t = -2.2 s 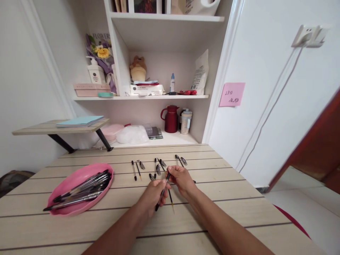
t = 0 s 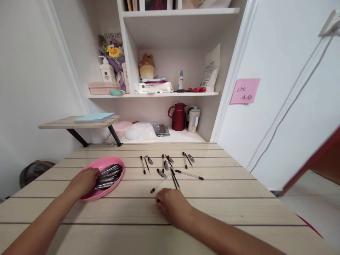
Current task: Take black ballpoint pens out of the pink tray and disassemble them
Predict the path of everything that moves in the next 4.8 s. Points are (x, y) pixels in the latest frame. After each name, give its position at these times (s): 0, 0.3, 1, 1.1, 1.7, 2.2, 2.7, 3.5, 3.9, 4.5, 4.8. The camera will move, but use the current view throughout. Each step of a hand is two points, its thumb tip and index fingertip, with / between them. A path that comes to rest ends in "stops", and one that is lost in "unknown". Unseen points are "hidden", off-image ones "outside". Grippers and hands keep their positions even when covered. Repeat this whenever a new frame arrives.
black ballpoint pen: hidden hidden hidden hidden hidden hidden (100, 175) (173, 182) (167, 179) (168, 180) (168, 186)
small black pen end plug: (152, 191) (152, 191) (151, 185) (151, 185) (149, 180) stops
left hand: (96, 176)/(98, 179) (134, 184)/(136, 184) (155, 182)/(153, 181) (155, 182)/(153, 182) (152, 176)/(151, 186) (138, 179)/(140, 172) (98, 179)/(100, 182) (172, 195)/(171, 193) (165, 189)/(165, 191) (171, 183)/(167, 187) (171, 179)/(171, 185)
right hand: (160, 204)/(161, 207) (163, 195)/(159, 189) (164, 186)/(160, 184) (165, 185)/(161, 183) (168, 180)/(164, 178) (172, 177)/(168, 177) (173, 169)/(171, 172) (183, 154)/(184, 161) (176, 172)/(173, 170) (170, 165)/(174, 172) (172, 163)/(173, 168)

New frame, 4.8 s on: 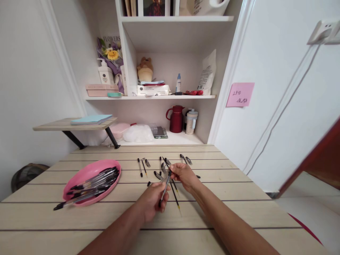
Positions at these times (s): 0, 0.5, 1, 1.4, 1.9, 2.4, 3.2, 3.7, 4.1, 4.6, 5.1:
black ballpoint pen: (165, 189) (163, 186) (162, 186) (167, 188) (166, 186) (167, 176) (169, 188) (167, 177) (157, 172) (146, 175) (146, 175)
thin black ink refill: hidden hidden hidden hidden hidden hidden (178, 168) (174, 170) (184, 177) (179, 180) (176, 183)
left hand: (168, 182)/(168, 188) (167, 178)/(167, 185) (167, 176)/(167, 182) (171, 177)/(172, 183) (171, 177)/(172, 181) (168, 179)/(172, 175) (174, 180)/(176, 185) (171, 180)/(170, 183) (156, 176)/(155, 181) (139, 165)/(141, 164) (99, 176)/(99, 176)
right hand: (169, 166)/(171, 171) (170, 165)/(170, 170) (170, 165)/(168, 167) (170, 164)/(170, 169) (171, 163)/(168, 166) (173, 162)/(171, 166) (181, 159)/(181, 160) (177, 162)/(181, 164) (183, 163)/(186, 164) (179, 169)/(177, 172) (173, 173)/(171, 177)

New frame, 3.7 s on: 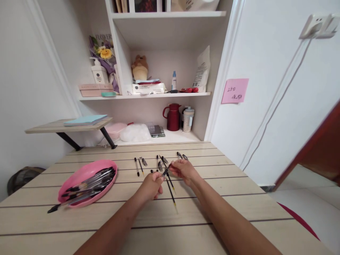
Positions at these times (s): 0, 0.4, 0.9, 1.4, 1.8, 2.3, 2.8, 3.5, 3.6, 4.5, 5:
black ballpoint pen: (162, 176) (152, 171) (140, 176) stops
black ballpoint pen: hidden hidden hidden (97, 176) (150, 174) (154, 195) (152, 193) (154, 186) (155, 183) (154, 187) (146, 174)
thin black ink refill: (169, 168) (179, 175) (174, 178) (171, 181) stops
left hand: (166, 178)/(166, 181) (152, 175)/(152, 179) (135, 164)/(137, 163) (94, 177)/(95, 177) (149, 177)/(147, 177) (160, 186)/(160, 188) (159, 183)/(160, 186) (159, 174)/(161, 182) (158, 175)/(158, 181) (158, 179)/(158, 187) (147, 179)/(146, 185)
right hand: (172, 161)/(177, 162) (179, 161)/(182, 161) (175, 167)/(174, 170) (169, 171)/(168, 175) (157, 168)/(155, 172) (174, 160)/(175, 160) (159, 168)/(165, 173) (163, 165)/(164, 167) (164, 164)/(164, 165) (165, 165)/(166, 167) (176, 157)/(177, 162)

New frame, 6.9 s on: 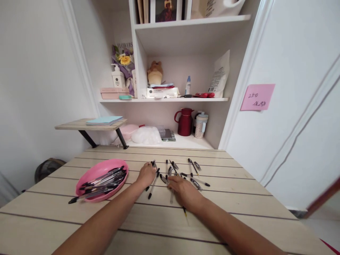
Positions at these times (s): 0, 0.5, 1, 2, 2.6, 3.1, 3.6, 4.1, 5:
black ballpoint pen: hidden (105, 174) (121, 163) (154, 185) (153, 187) (151, 193) (148, 193) (142, 183) (144, 180)
thin black ink refill: hidden hidden hidden hidden hidden hidden (164, 173) (158, 166) (176, 155)
left hand: (157, 169)/(157, 169) (104, 175)/(107, 174) (121, 172)/(120, 172) (157, 188)/(157, 196) (156, 187)/(153, 190) (155, 185)/(155, 192) (151, 183)/(154, 194) (144, 182)/(139, 187) (144, 183)/(142, 187)
right hand: (176, 190)/(169, 192) (190, 189)/(183, 191) (171, 179)/(168, 180) (157, 173)/(163, 177) (157, 174)/(161, 178) (159, 172)/(159, 174) (164, 166)/(166, 167) (170, 166)/(173, 168) (167, 160)/(170, 167)

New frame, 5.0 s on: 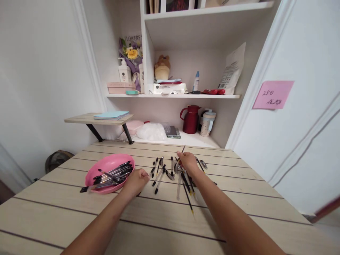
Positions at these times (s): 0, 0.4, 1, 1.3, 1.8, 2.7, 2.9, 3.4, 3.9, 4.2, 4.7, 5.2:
black ballpoint pen: hidden hidden (113, 170) (120, 153) (158, 190) (157, 187) (156, 189) (156, 190) (157, 191) (157, 192) (157, 193) (157, 179)
thin black ink refill: hidden hidden hidden hidden hidden hidden hidden hidden hidden (167, 167) (169, 171) (172, 184)
left hand: (150, 178)/(148, 181) (152, 171)/(152, 171) (111, 172)/(111, 173) (119, 159)/(120, 159) (165, 182)/(162, 184) (164, 177)/(161, 183) (163, 178)/(160, 182) (163, 180)/(163, 187) (164, 179)/(164, 186) (164, 180)/(166, 186) (164, 182)/(165, 187) (160, 173)/(159, 176)
right hand: (174, 157)/(176, 163) (173, 170)/(174, 168) (179, 168)/(175, 168) (174, 165)/(173, 168) (179, 151)/(178, 153) (164, 165)/(167, 170) (164, 165)/(167, 169) (165, 167)/(167, 162) (164, 168)/(168, 172) (169, 164)/(171, 166) (173, 161)/(177, 162) (172, 170)/(173, 170)

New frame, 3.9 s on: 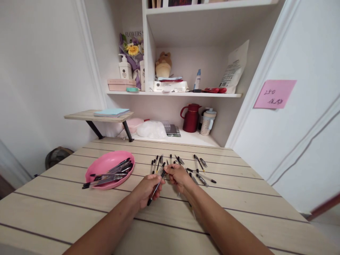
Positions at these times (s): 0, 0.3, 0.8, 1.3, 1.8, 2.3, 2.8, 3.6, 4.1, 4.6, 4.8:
black ballpoint pen: (157, 188) (156, 189) (156, 190) (157, 177) (161, 170) (157, 174) (157, 174) hidden hidden hidden hidden
black ballpoint pen: hidden hidden hidden hidden hidden hidden (115, 166) (178, 177) (174, 180) (175, 180) (172, 190)
thin black ink refill: hidden (167, 165) (169, 168) (171, 182) (174, 187) hidden hidden hidden hidden hidden hidden
left hand: (163, 177)/(163, 183) (164, 177)/(165, 183) (164, 179)/(165, 184) (159, 170)/(159, 173) (162, 170)/(162, 171) (132, 163)/(134, 161) (114, 168)/(115, 170) (177, 180)/(179, 186) (178, 178)/(177, 182) (180, 179)/(176, 185) (179, 179)/(178, 186)
right hand: (164, 165)/(167, 169) (169, 162)/(171, 163) (172, 159)/(177, 160) (171, 168)/(173, 168) (171, 173)/(172, 171) (172, 176)/(168, 171) (171, 174)/(170, 172) (189, 157)/(190, 158) (179, 162)/(182, 170) (180, 165)/(181, 171) (181, 166)/(181, 170)

